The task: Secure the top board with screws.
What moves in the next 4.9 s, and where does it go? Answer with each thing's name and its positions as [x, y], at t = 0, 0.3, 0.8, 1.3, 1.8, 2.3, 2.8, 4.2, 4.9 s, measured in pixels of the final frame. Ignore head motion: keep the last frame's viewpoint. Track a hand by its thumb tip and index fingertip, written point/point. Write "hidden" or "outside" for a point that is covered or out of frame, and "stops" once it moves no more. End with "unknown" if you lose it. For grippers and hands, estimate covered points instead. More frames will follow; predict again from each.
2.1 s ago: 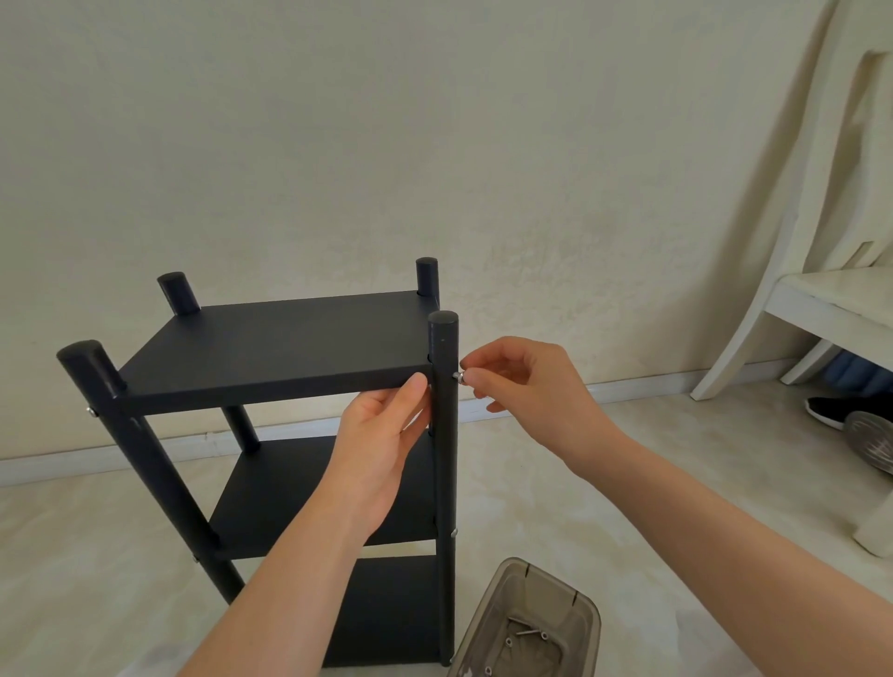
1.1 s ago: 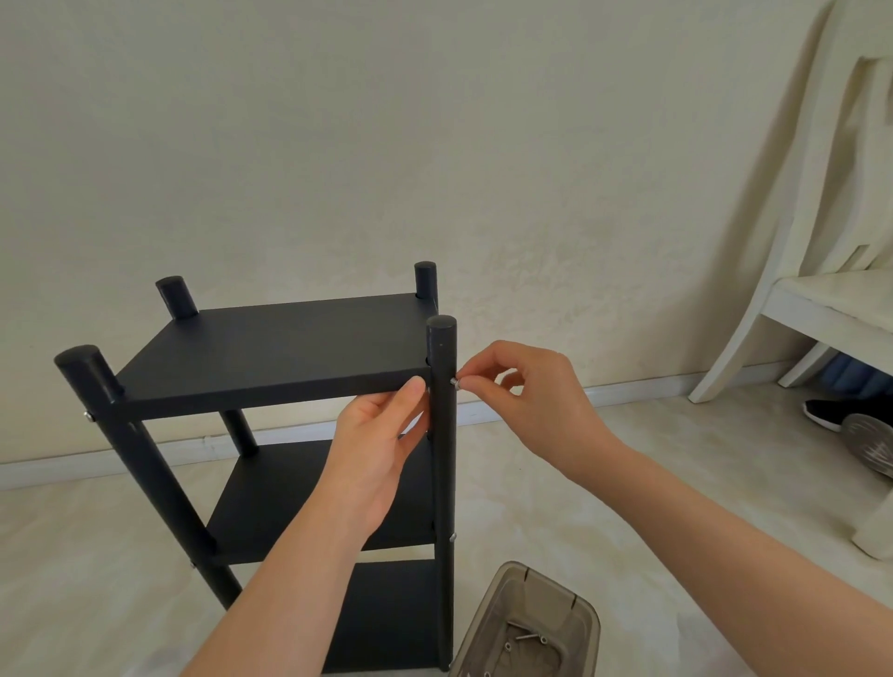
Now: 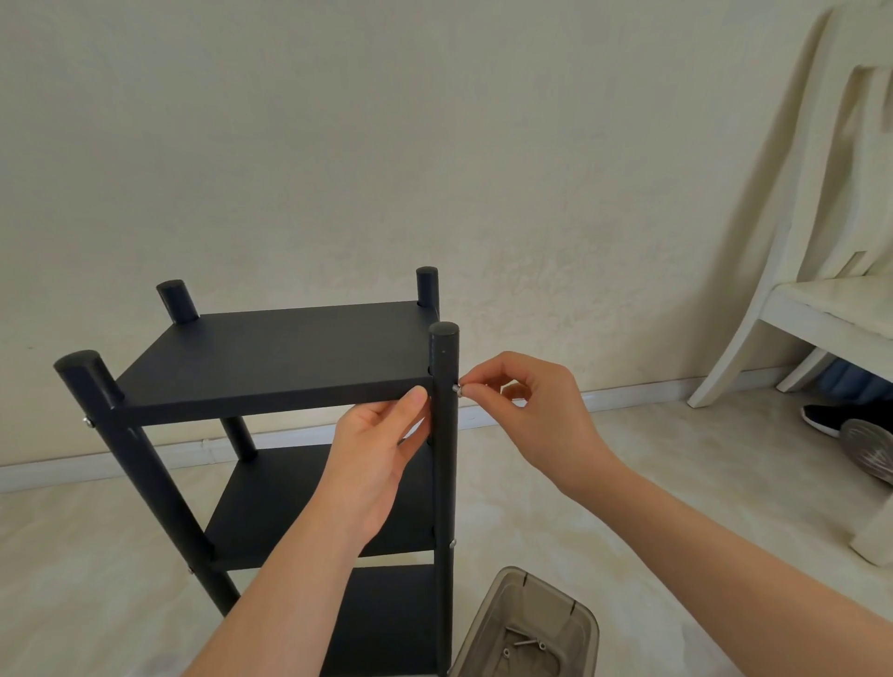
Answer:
left hand: [415, 388]/[428, 384] [416, 391]/[430, 386] [417, 390]/[427, 385] [431, 405]/[432, 389] [463, 418]/[409, 371] [458, 387]/[424, 360] [461, 382]/[436, 364] [457, 382]/[430, 366] [435, 396]/[419, 361]
right hand: [462, 380]/[459, 380] [461, 382]/[461, 382] [460, 374]/[464, 371] [454, 378]/[432, 345] [451, 383]/[434, 352] [453, 386]/[440, 357] [458, 388]/[443, 362] [506, 664]/[505, 653] [511, 676]/[503, 674]

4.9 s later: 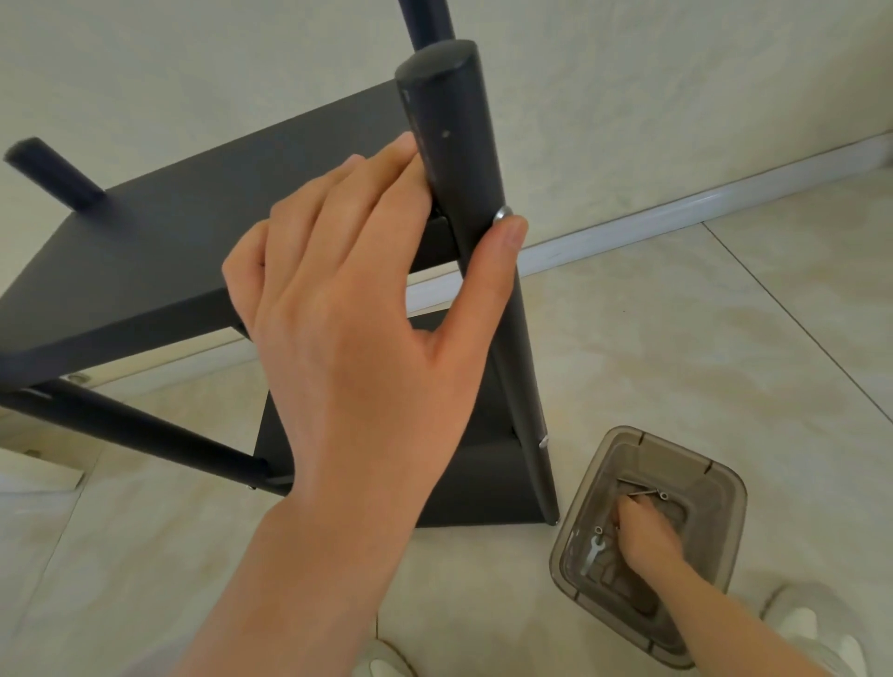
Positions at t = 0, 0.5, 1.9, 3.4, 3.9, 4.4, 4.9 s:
black three-tier shelf rack: [356, 377] [356, 377] [358, 393] [330, 443] [421, 454] [456, 463] [462, 468]
silver screw: [502, 214] [502, 214] hidden hidden hidden [281, 585] [292, 597]
left hand: [463, 241]/[427, 177] [475, 230]/[429, 176] [500, 199]/[445, 165] outside [165, 575]/[192, 544] [273, 581]/[265, 603] [289, 594]/[278, 619]
right hand: [628, 525]/[619, 522] [637, 492]/[641, 498] [541, 388]/[522, 404] [395, 360]/[394, 363] [447, 367]/[453, 386] [477, 397]/[483, 409] [483, 411]/[488, 419]

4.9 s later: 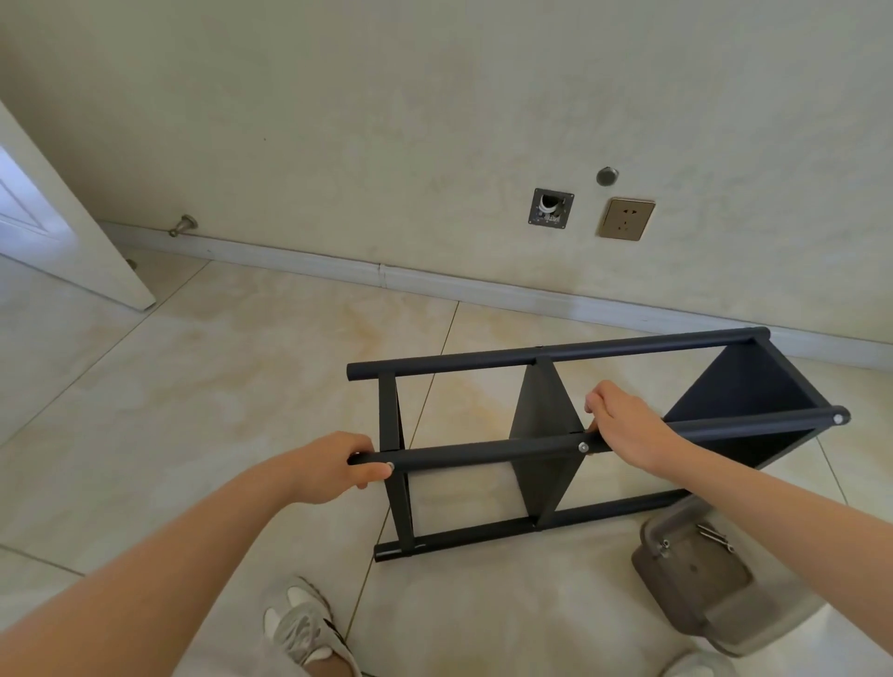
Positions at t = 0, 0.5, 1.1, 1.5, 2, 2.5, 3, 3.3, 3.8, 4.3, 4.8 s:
silver screw: [389, 466] [390, 467] [388, 498] [392, 506] [393, 506] [391, 511] stops
left hand: [392, 462]/[373, 476] [394, 466]/[381, 472] [389, 496]/[375, 496] [397, 499]/[379, 448] [397, 497]/[391, 425] [399, 501]/[394, 430] [403, 503]/[404, 427] [384, 517]/[370, 454] [388, 506]/[368, 452] stops
right hand: [590, 403]/[588, 412] [510, 368]/[512, 374] [416, 374]/[411, 382] [423, 383]/[411, 382] [425, 390]/[422, 406] [405, 450]/[402, 452] [404, 472]/[399, 476] [403, 469]/[401, 473] [393, 482]/[393, 482] [393, 484]/[391, 487] [391, 484]/[389, 496]

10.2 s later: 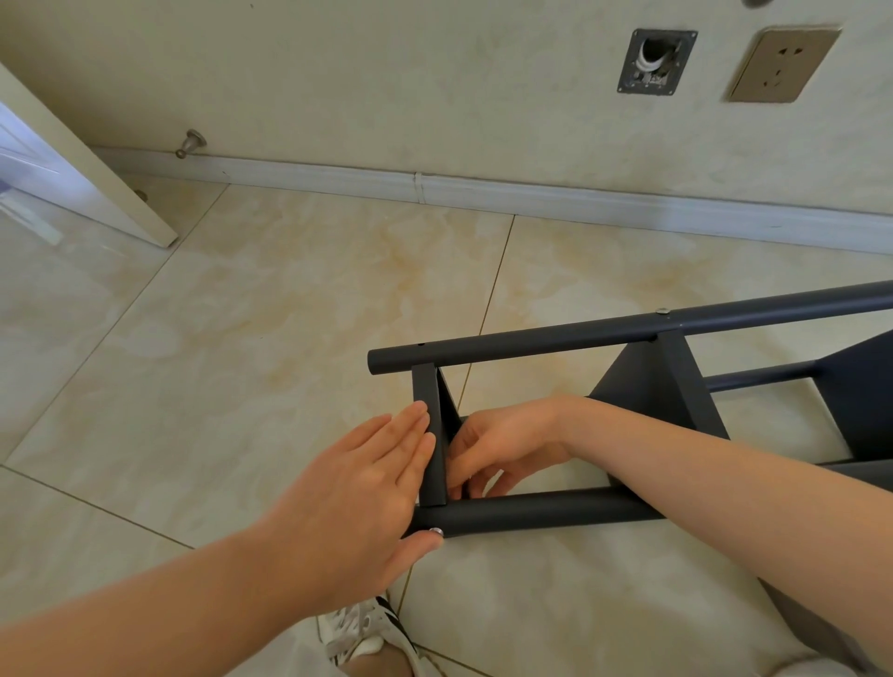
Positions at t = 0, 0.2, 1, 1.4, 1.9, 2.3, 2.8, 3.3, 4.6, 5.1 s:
black three-tier shelf rack: [656, 419] [656, 418] [655, 417] [655, 418] [664, 426] [675, 443] [658, 437] [664, 414] [540, 181] [545, 213]
left hand: [438, 520]/[410, 438] [438, 520]/[410, 438] [440, 521]/[409, 447] [421, 558]/[401, 461] [459, 508]/[451, 400] [451, 515]/[429, 410] [434, 464]/[436, 475] [446, 427]/[441, 446] unknown
right hand: [439, 484]/[441, 500] [437, 487]/[434, 504] [442, 484]/[433, 500] [437, 486]/[430, 503] [446, 475]/[440, 484] [511, 481]/[508, 479] [554, 475]/[531, 442] [568, 429]/[538, 408] [632, 14]/outside outside

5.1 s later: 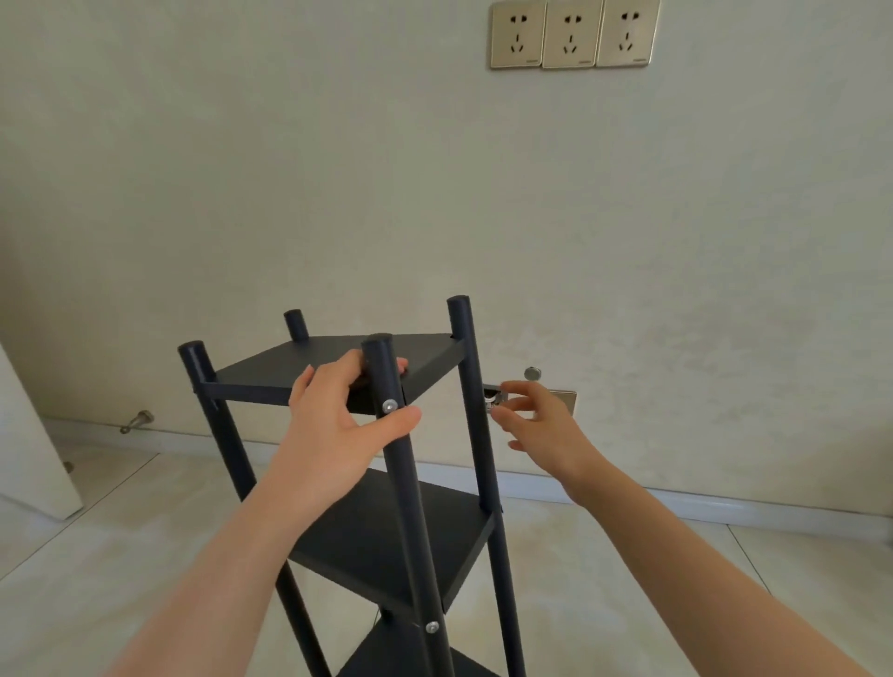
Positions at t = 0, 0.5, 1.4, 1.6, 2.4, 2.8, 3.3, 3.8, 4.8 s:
black three-tier shelf rack: [391, 530] [399, 544] [512, 540] [500, 539] [475, 544] [476, 545] [483, 552] stops
silver screw: [389, 406] [390, 416] [455, 416] [422, 407] hidden hidden [374, 451] stops
left hand: [414, 404]/[399, 361] [420, 416]/[410, 360] [474, 423]/[481, 362] [440, 420]/[454, 366] [393, 457]/[399, 413] [397, 464]/[395, 423] [498, 525]/[493, 538] [528, 462]/[538, 475] [534, 485]/[555, 489]
right hand: [492, 402]/[497, 384] [488, 406]/[484, 374] [600, 451]/[608, 407] [579, 465]/[592, 420] [526, 523]/[540, 486] [525, 535]/[534, 495] [579, 455]/[576, 442] [574, 448]/[555, 415] [579, 439]/[561, 411]

